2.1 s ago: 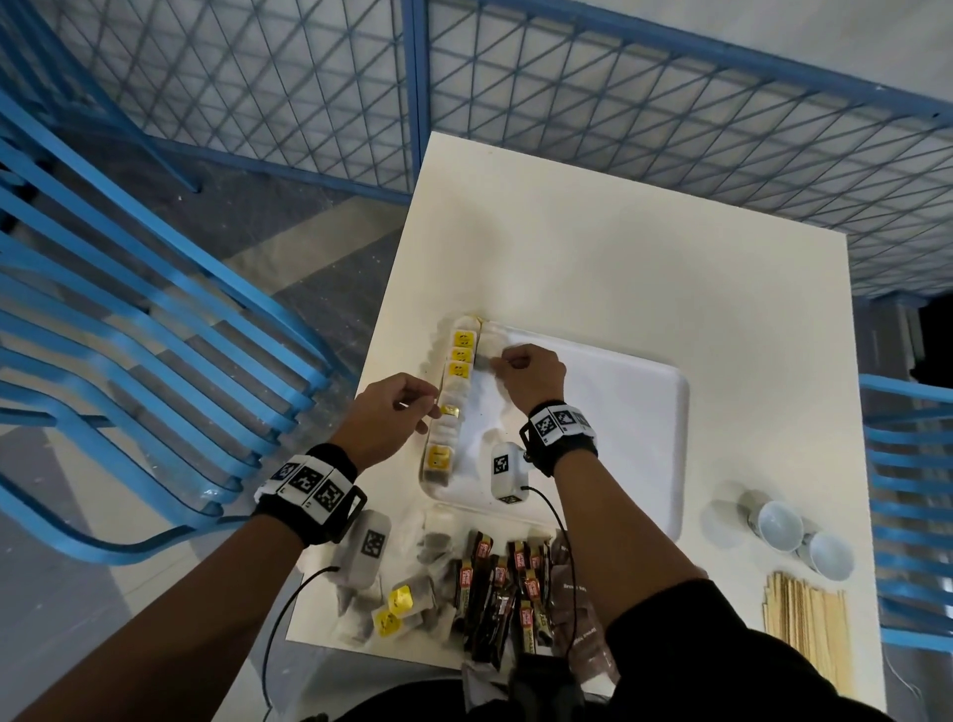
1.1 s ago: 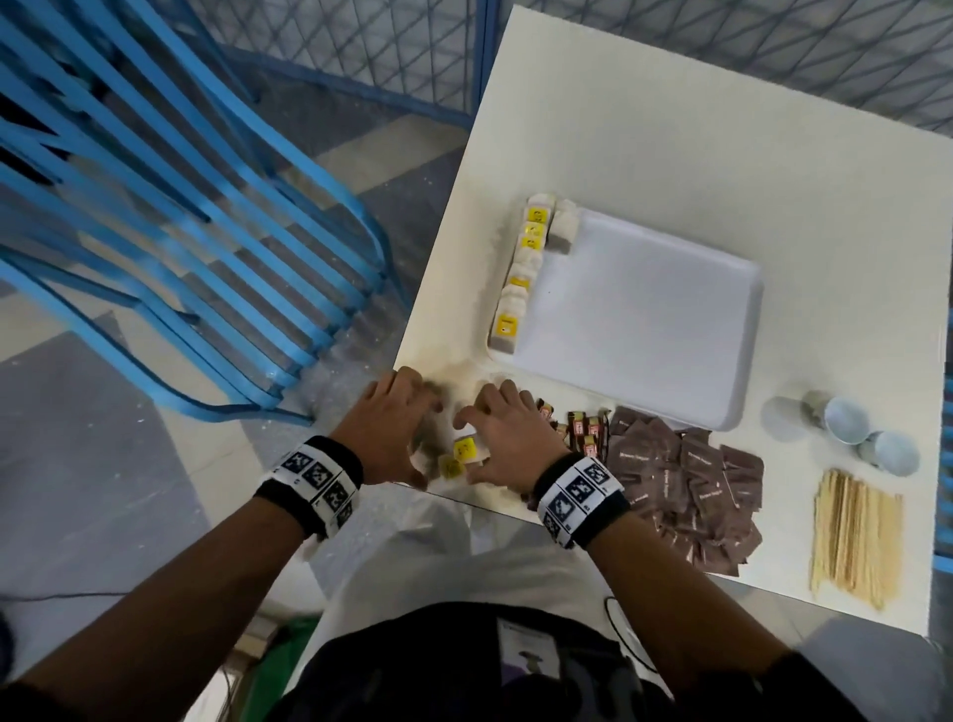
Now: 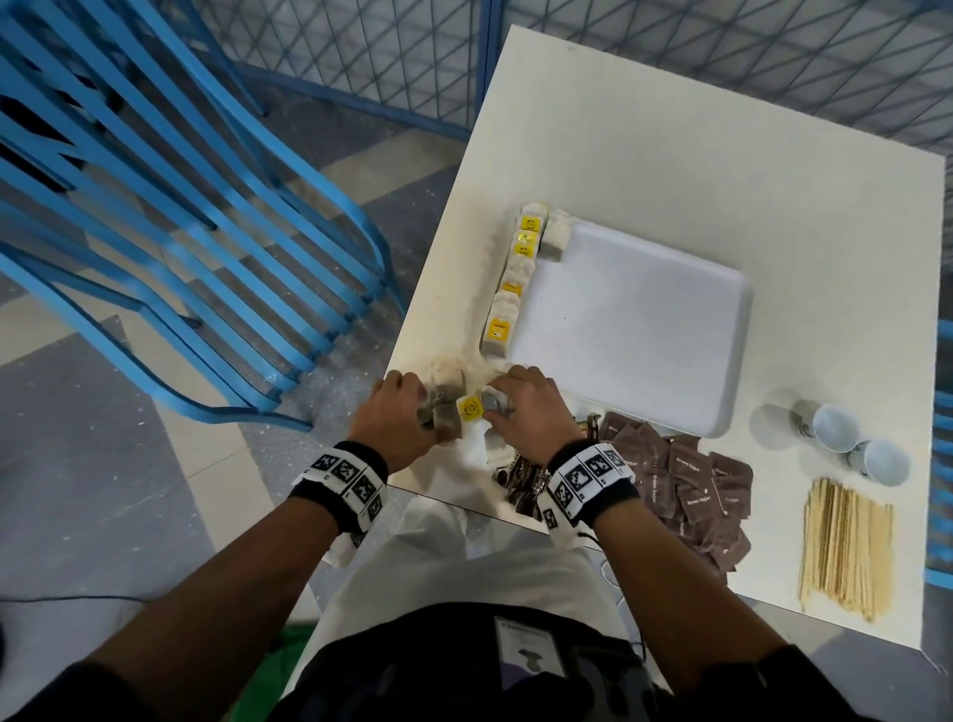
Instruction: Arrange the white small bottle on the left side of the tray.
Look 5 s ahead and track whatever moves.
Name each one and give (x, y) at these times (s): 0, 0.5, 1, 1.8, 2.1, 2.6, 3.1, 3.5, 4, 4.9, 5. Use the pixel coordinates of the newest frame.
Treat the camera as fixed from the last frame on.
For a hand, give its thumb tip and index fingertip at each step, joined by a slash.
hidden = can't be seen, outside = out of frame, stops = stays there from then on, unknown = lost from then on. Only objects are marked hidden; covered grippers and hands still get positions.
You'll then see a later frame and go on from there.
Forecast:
tea bag with yellow tag: hidden hidden hidden hidden hidden (514, 294) (520, 310) stops
left hand: (451, 438)/(416, 404) (451, 398)/(447, 381) (489, 317)/(511, 319) (500, 267)/(499, 261) (482, 247)/(478, 266) (517, 284)/(526, 285) (515, 304)/(513, 304) (520, 303)/(515, 299) (514, 306)/(510, 303) (519, 301)/(517, 295) (517, 302)/(515, 296)
right hand: (486, 414)/(489, 396) (496, 389)/(505, 369) (492, 337)/(510, 326) (539, 285)/(535, 289) (552, 278)/(551, 282) (525, 302)/(523, 280) (527, 281)/(528, 288) (532, 273)/(532, 303) (521, 291)/(523, 294) (553, 283)/(543, 293) (547, 279)/(532, 317)

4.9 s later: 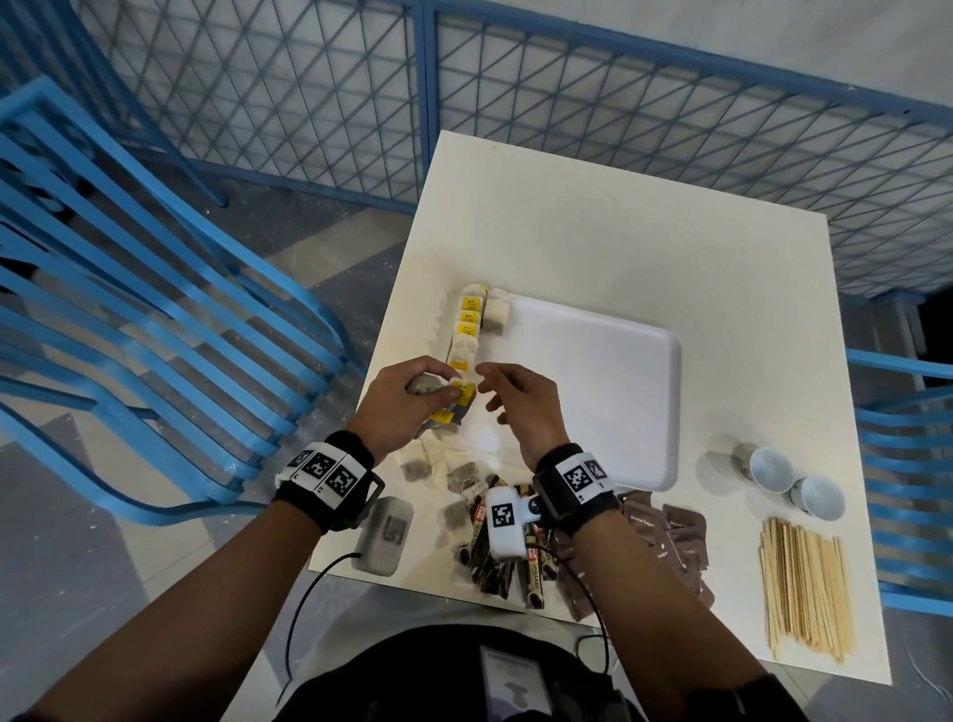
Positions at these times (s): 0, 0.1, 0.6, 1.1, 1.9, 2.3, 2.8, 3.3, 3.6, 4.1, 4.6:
tea bag with yellow tag: (462, 399) (463, 399) (464, 398) (472, 390) (456, 364) (460, 364) (495, 331) (491, 326) (489, 324) (489, 315) (489, 315)
white tea bag: hidden hidden hidden hidden hidden hidden hidden hidden hidden (426, 344) (447, 357)
left hand: (458, 387)/(456, 380) (456, 387)/(454, 381) (460, 392)/(455, 390) (464, 387)/(461, 375) (452, 365)/(448, 362) (453, 365)/(450, 364) (443, 351)/(444, 370) (440, 354)/(437, 368) (439, 365)/(442, 365) (434, 334)/(438, 350) (436, 357)/(441, 354)
right hand: (488, 366)/(481, 375) (481, 364)/(473, 398) (472, 368)/(471, 373) (472, 373)/(458, 380) (468, 358)/(468, 359) (472, 356)/(472, 355) (500, 328)/(504, 334) (497, 324)/(501, 326) (503, 321)/(512, 318) (438, 347)/(447, 344) (464, 346)/(463, 339)

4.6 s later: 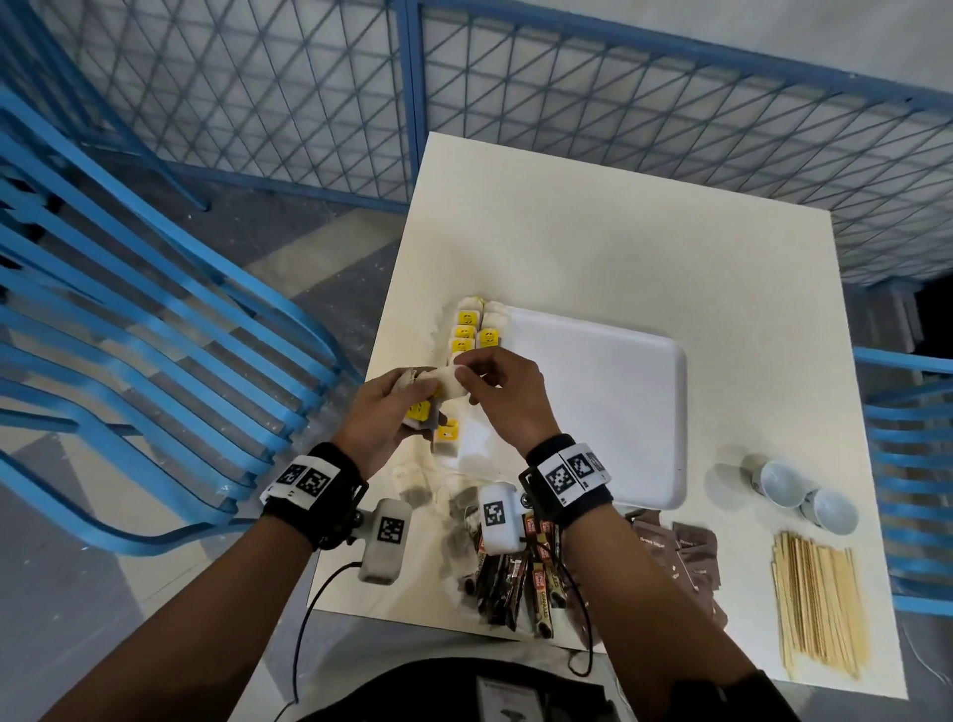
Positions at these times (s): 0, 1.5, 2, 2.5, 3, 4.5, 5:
white tea bag: (445, 383) (460, 381) (459, 379) (463, 373) (496, 362) (487, 359) (487, 349)
left hand: (434, 383)/(439, 379) (453, 375)/(451, 382) (453, 384)/(445, 391) (452, 386)/(449, 392) (433, 373)/(425, 407) (424, 384)/(426, 379) (421, 402)/(430, 376)
right hand: (463, 371)/(461, 363) (464, 364)/(461, 362) (470, 349)/(467, 358) (467, 364)/(472, 367) (499, 366)/(503, 370) (509, 365)/(505, 357) (434, 384)/(441, 383)

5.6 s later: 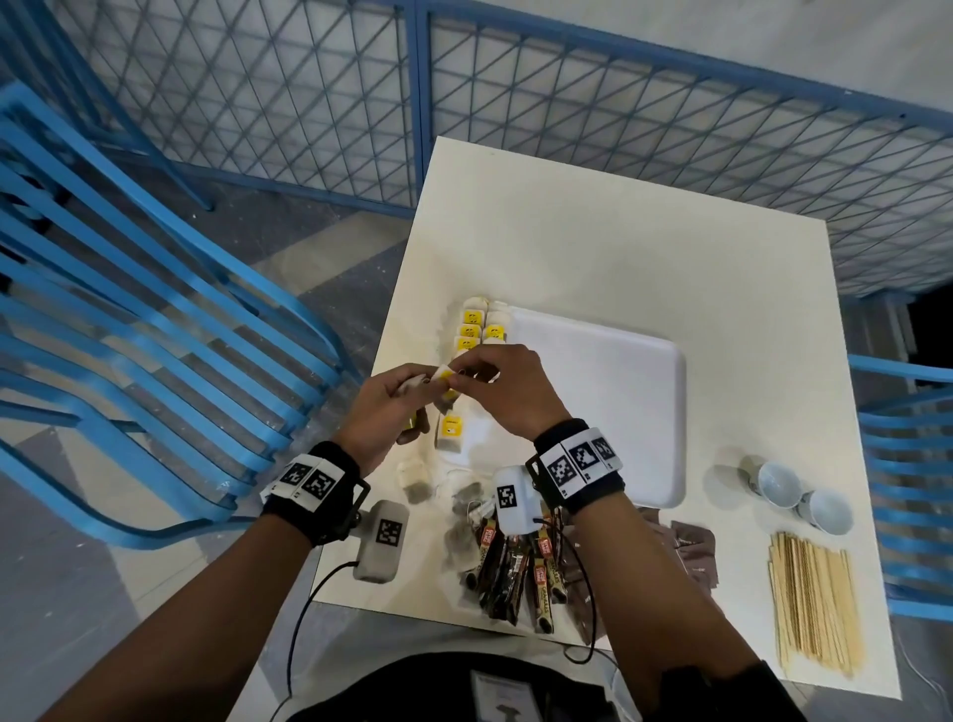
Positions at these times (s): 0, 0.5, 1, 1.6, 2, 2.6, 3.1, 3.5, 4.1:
tea bag with yellow tag: (444, 381) (457, 395) (459, 394) (444, 375) (450, 374) (489, 368) stops
left hand: (442, 384)/(446, 383) (453, 398)/(450, 394) (453, 394)/(443, 387) (442, 374)/(434, 371) (445, 380)/(436, 377) (434, 393)/(433, 385) (419, 391)/(428, 385) (416, 393)/(435, 387) (427, 390)/(435, 383)
right hand: (451, 377)/(452, 372) (466, 367)/(462, 360) (465, 382)/(458, 381) (475, 357)/(461, 363) (459, 357)/(459, 360) (491, 364)/(497, 365) (495, 369)/(497, 368) (494, 361)/(505, 355) (507, 359)/(512, 350)

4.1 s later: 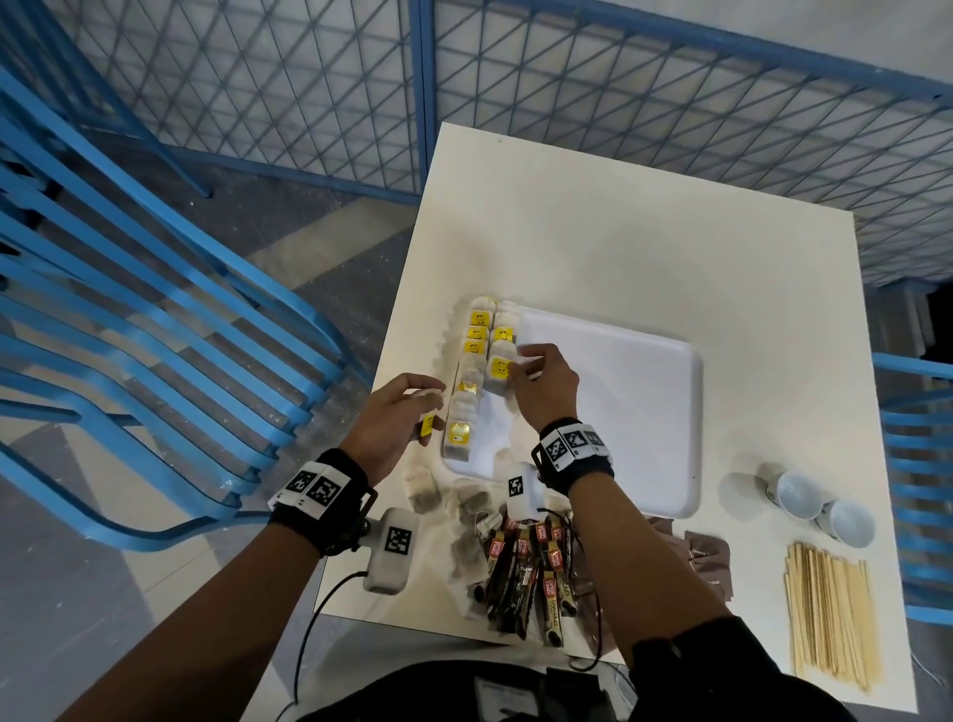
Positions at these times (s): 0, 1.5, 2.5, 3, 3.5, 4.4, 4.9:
white tea bag: hidden (442, 381) (457, 368) (502, 375) (496, 385) hidden hidden
tea bag with yellow tag: (426, 426) hidden hidden hidden (426, 426) (430, 407) (442, 399)
left hand: (434, 400)/(442, 392) (439, 373)/(435, 367) (447, 377)/(446, 378) (426, 424)/(438, 405) (426, 411)/(436, 396) (419, 366)/(454, 396) (436, 394)/(446, 400)
right hand: (517, 364)/(522, 354) (458, 375)/(458, 357) (470, 356)/(472, 353) (509, 380)/(513, 381) (503, 391)/(511, 383) (432, 411)/(430, 390) (448, 390)/(449, 375)

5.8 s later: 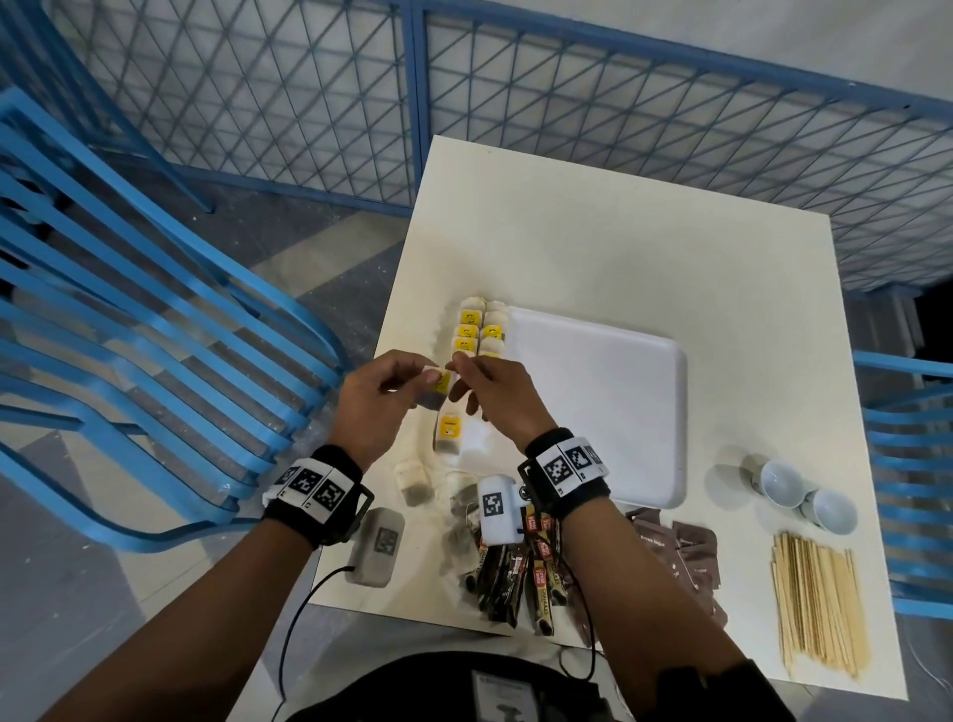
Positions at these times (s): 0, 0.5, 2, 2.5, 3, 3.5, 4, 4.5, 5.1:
tea bag with yellow tag: (435, 387) (436, 393) (442, 386) (441, 386) (472, 381) (480, 395) (481, 398) stops
grayish white tea bag: hidden hidden (466, 496) (466, 496) (466, 496) (466, 496) (466, 496) (444, 497) (448, 472)
left hand: (433, 374)/(432, 370) (436, 383)/(428, 378) (441, 378)/(434, 374) (434, 383)/(433, 369) (430, 387)/(435, 378) (437, 426)/(441, 428) (417, 447)/(421, 444) (397, 496)/(399, 483) (412, 463)/(404, 469)
right hand: (457, 355)/(450, 385) (450, 361)/(446, 370) (467, 370)/(452, 369) (451, 366)/(452, 369) (478, 378)/(484, 375) (485, 391)/(489, 389) (494, 396)/(499, 385) (439, 511)/(461, 489) (451, 479)/(455, 476)

